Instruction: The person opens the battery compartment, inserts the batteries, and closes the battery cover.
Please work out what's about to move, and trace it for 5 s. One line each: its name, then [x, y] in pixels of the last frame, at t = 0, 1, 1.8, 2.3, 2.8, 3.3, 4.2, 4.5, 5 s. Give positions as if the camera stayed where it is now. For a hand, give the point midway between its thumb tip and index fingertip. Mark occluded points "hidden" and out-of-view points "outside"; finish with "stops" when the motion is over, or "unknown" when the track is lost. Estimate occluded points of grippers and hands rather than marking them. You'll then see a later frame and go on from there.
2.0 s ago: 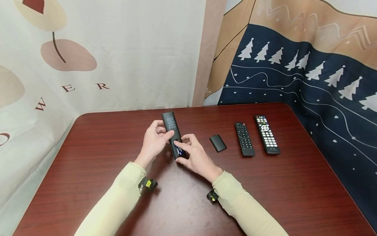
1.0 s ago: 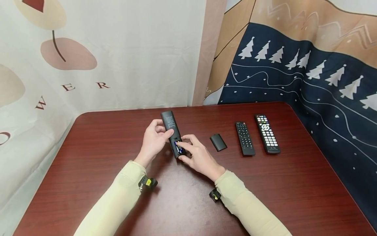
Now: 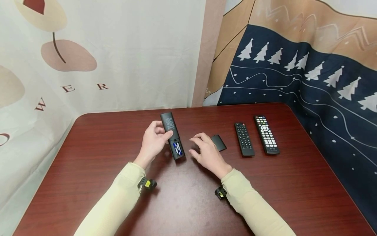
wide black battery cover: [219, 142] hidden [213, 141] [213, 141] [213, 141] [212, 140] [205, 140] [200, 141] [195, 143]
right hand: [184, 146] [198, 141] [206, 141] [208, 143] [210, 143] [209, 140] [201, 141] [196, 142] [190, 143]

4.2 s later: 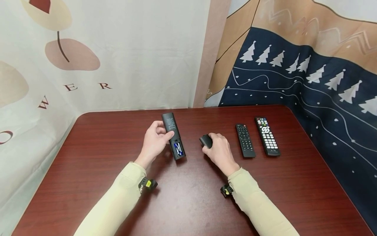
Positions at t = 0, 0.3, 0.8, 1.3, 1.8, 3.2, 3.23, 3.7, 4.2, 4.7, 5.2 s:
wide black battery cover: [207, 141] [202, 142] [197, 143] [191, 146] [187, 147] [183, 149] [183, 149] stops
right hand: [202, 141] [198, 142] [192, 144] [185, 146] [180, 148] [175, 148] [175, 148] [174, 150] stops

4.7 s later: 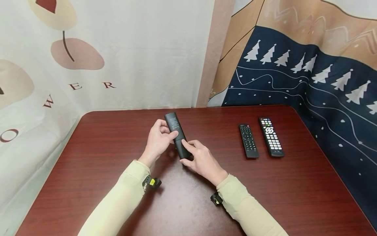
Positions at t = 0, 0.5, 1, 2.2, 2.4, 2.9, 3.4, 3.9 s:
black remote with dark buttons: [178, 136] [178, 136] [177, 136] [169, 136] [167, 136] [160, 138] [153, 139] [147, 140]
left hand: [168, 129] [168, 128] [169, 128] [162, 128] [160, 128] [154, 130] [147, 131] [144, 132]
right hand: [176, 150] [176, 150] [175, 150] [174, 152] [176, 150] [182, 147] [189, 146] [198, 143]

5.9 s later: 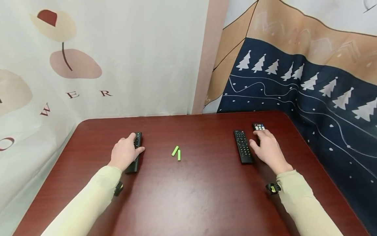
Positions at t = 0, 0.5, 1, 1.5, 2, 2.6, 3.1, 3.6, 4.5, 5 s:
black remote with white buttons: [262, 134] [263, 139] [263, 139] [261, 138] [252, 135] [229, 137] [214, 138] [202, 141] [197, 140] [198, 141]
left hand: [133, 144] [132, 144] [131, 144] [134, 143] [144, 142] [160, 140] [177, 144] [191, 151] [194, 157] [194, 159]
right hand: [248, 136] [259, 138] [261, 143] [261, 141] [250, 135] [227, 137] [212, 139] [201, 141] [197, 137] [197, 139]

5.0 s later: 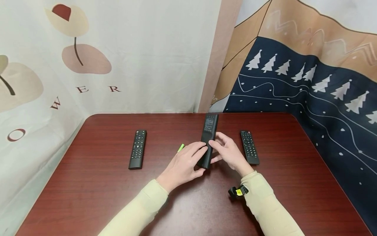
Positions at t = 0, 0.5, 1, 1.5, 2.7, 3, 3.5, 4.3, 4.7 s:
narrow black battery cover: [204, 156] [202, 158] [201, 159] [200, 160] [187, 155] [180, 154] [173, 154] [169, 154] [169, 153]
left hand: [200, 158] [199, 158] [198, 159] [200, 163] [187, 158] [180, 157] [174, 153] [169, 155] [169, 155]

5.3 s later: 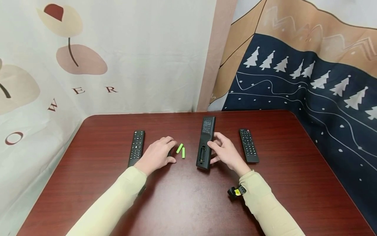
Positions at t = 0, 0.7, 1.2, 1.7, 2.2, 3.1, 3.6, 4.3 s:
green battery: [180, 148] [179, 149] [179, 149] [178, 150] [181, 151] [187, 153] [191, 155] [196, 156]
left hand: [171, 153] [175, 150] [175, 152] [176, 151] [178, 152] [183, 155] [187, 157] [192, 159]

